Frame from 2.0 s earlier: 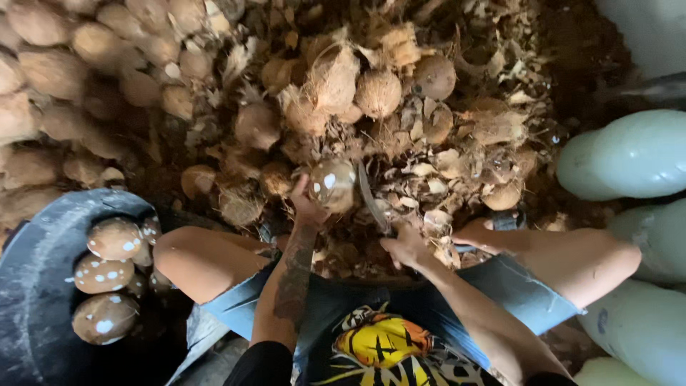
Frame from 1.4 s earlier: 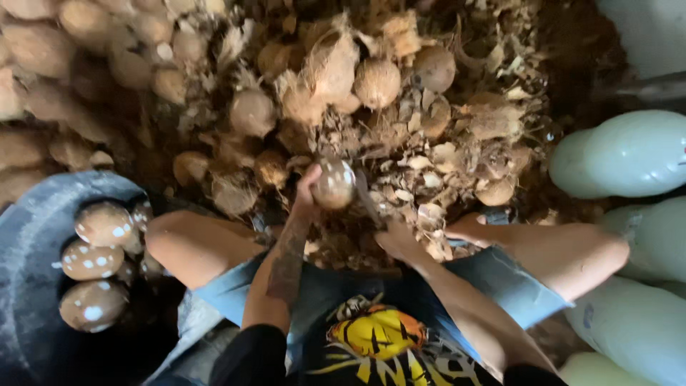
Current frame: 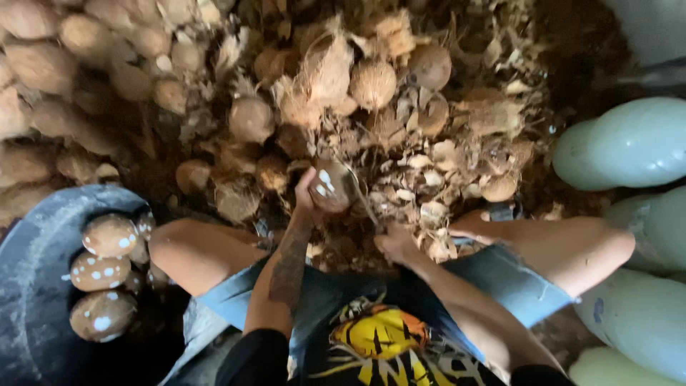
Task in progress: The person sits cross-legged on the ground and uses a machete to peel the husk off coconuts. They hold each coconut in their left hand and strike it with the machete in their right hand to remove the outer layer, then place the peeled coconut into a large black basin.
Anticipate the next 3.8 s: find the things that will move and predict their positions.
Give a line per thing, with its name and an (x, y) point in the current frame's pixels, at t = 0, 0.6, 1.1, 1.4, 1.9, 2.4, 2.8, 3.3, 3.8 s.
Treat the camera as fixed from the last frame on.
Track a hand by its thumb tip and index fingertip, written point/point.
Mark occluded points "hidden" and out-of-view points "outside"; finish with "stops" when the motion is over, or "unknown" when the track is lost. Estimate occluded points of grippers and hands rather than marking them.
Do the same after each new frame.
machete: (364, 202) (387, 231) (380, 179) (367, 210) (379, 203) (396, 181) (373, 201) (404, 250) (431, 193)
left hand: (314, 169)/(330, 171) (317, 162)/(325, 165) (300, 171)/(326, 166) (321, 167)/(315, 174) (313, 168)/(321, 171) (303, 161)/(319, 160) (322, 171)/(324, 166) (316, 167)/(328, 167) (317, 174)/(332, 172)
right hand: (376, 250)/(378, 251) (369, 256)/(372, 259) (388, 231)/(393, 234) (379, 244)/(380, 233) (366, 254)/(364, 262) (388, 220)/(392, 230) (384, 246)/(388, 252) (381, 244)/(382, 244) (394, 230)/(394, 235)

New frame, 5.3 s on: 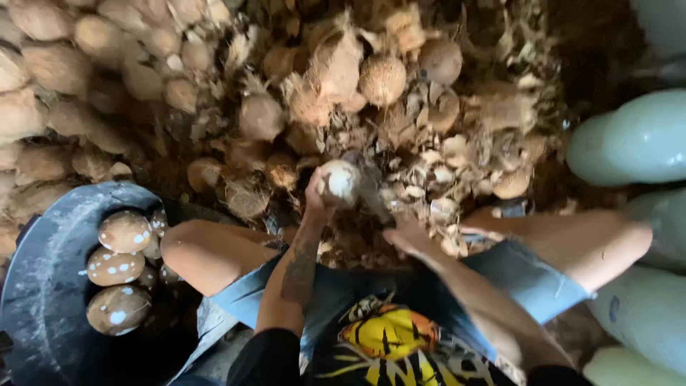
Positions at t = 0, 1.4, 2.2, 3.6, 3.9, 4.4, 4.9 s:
machete: (374, 199) (401, 189) (371, 194) (399, 179) (369, 203) (412, 246) (357, 202)
left hand: (331, 171)/(327, 168) (314, 167)/(332, 167) (314, 170)/(331, 166) (327, 183)/(340, 182) (322, 172)/(334, 178) (328, 170)/(338, 175) (306, 158)/(323, 155)
right hand: (384, 241)/(384, 232) (395, 223)/(392, 219) (384, 246)/(381, 240) (400, 235)/(405, 237) (382, 243)/(383, 235) (394, 242)/(392, 235) (368, 258)/(367, 257)

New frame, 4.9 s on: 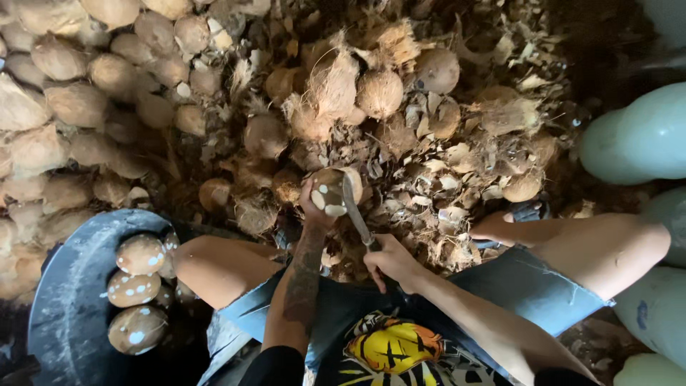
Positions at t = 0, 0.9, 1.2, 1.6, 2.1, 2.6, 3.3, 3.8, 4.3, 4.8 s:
machete: (357, 217) (444, 267) (373, 218) (429, 225) (369, 227) (383, 212) (389, 259) (391, 258) (362, 228) (385, 205)
peeled coconut with white spots: (332, 192) (345, 200) (340, 204) (332, 179) (341, 183) (340, 193) (343, 194) (344, 193) (343, 195) (339, 191)
left hand: (308, 174)/(325, 170) (321, 187)/(340, 183) (311, 178)/(327, 177) (300, 176)/(323, 165) (322, 166)/(335, 162) (309, 173)/(327, 179) (323, 179)/(337, 180) (320, 181)/(337, 183) (321, 183)/(336, 183) (315, 185)/(334, 181)
right hand: (370, 273)/(369, 272) (403, 257)/(404, 257) (393, 266)/(390, 269) (384, 263)/(391, 266) (392, 250)/(393, 238) (394, 248)/(396, 242) (385, 257)/(389, 251) (387, 260)/(387, 255) (388, 261)/(388, 248) (391, 254)/(394, 249)

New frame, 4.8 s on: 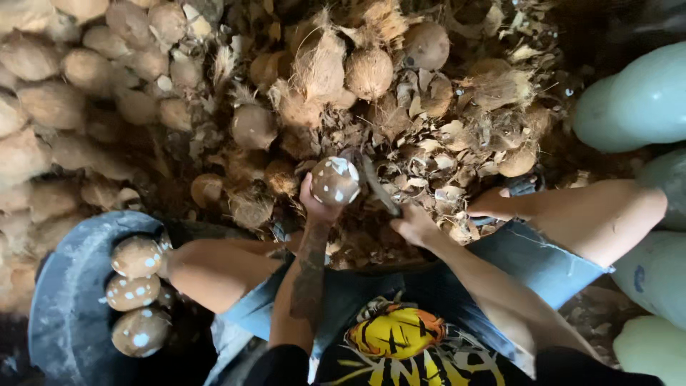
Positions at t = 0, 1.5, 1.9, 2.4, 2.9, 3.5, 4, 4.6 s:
machete: (382, 193) (357, 229) (360, 210) (383, 181) (388, 181) stops
peeled coconut with white spots: (334, 181) (337, 188) (334, 184) (320, 182) (322, 171) (215, 164) (164, 261) (199, 252)
left hand: (310, 177)/(328, 172) (311, 177)/(329, 169) (309, 176)/(325, 172) (292, 175)/(306, 170) (293, 168)/(310, 162) (152, 210)/(178, 180) (96, 338)/(134, 304) (119, 316)/(143, 297)
right hand: (391, 241)/(393, 236) (389, 244)/(386, 231) (389, 233)/(382, 223) (395, 208)/(408, 190) (348, 168)/(350, 153) (228, 154)/(210, 153) (185, 275)/(144, 273) (216, 254)/(193, 265)

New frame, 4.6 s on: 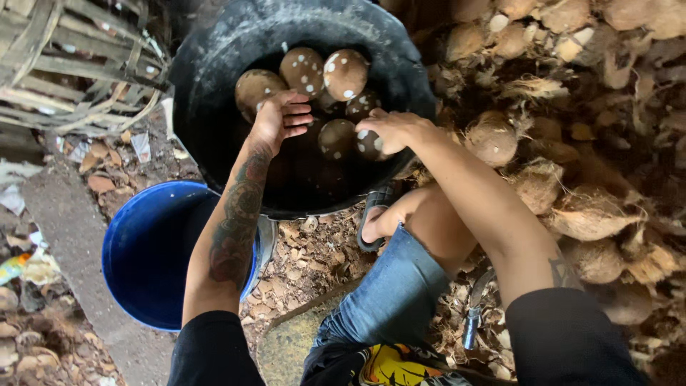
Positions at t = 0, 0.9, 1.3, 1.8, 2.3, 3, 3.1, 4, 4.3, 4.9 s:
machete: (478, 292) (478, 292) (463, 291) (463, 293) (476, 297) outside outside (538, 355) (521, 326) outside
fibrous brown coconut: hidden (471, 162) (452, 152) (450, 178) (505, 187) (489, 246) (481, 249) (484, 255) (500, 245) (515, 289)
left hand: (302, 87)/(315, 97) (518, 161)/(500, 167) (475, 177)/(437, 153) (464, 205)/(463, 170) (512, 174)/(510, 179) (491, 213)/(504, 223) (489, 223)/(494, 228) (484, 238)/(486, 237) (495, 231)/(508, 235) (506, 254)/(523, 279)
right hand: (380, 161)/(356, 136) (491, 313)/(491, 307) (444, 321)/(464, 313) (445, 323)/(458, 316) (451, 312)/(457, 309) (547, 366)/(566, 373) (547, 375)/(563, 384) (465, 331)/(458, 337) (459, 319)/(468, 321) (520, 312)/(553, 309)

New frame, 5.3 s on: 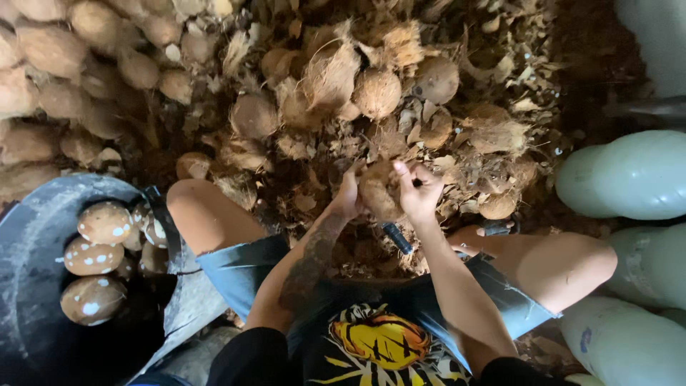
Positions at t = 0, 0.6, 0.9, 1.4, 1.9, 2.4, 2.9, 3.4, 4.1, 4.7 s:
machete: (386, 225) (386, 225) (386, 225) (386, 225) (386, 225) (386, 225) (386, 225) (386, 225) (386, 225) (366, 196)
fibrous brown coconut: (381, 190) (363, 188) (375, 194) (383, 161) (339, 170) (330, 173) (340, 177) (341, 186) (337, 185) (330, 170)
strip of coconut husk fiber: (413, 177) (390, 176) (388, 162) (469, 68) (573, 59) (420, 35) (394, 24) outside outside hidden
ragged clump of coconut husk: (402, 45) (402, 45) (402, 45) (402, 45) (402, 45) (402, 45) (397, 41) (407, 2) outside (400, 2)
left hand: (372, 158)/(389, 170) (365, 161)/(377, 167) (381, 203)/(402, 184) (369, 177)/(378, 168) (317, 173)/(336, 161) (303, 158)/(320, 158) (317, 155)/(340, 157) (322, 173)/(342, 171) (317, 175)/(334, 174) (295, 159)/(312, 149)
right hand: (394, 167)/(403, 191) (406, 128)/(403, 173) (388, 106)/(392, 150) (551, 44)/(513, 71) outside/(625, 6) (454, 21)/(473, 31) (370, 62)/(386, 47) (396, 11)/outside (402, 20)/outside (380, 242)/(391, 217)

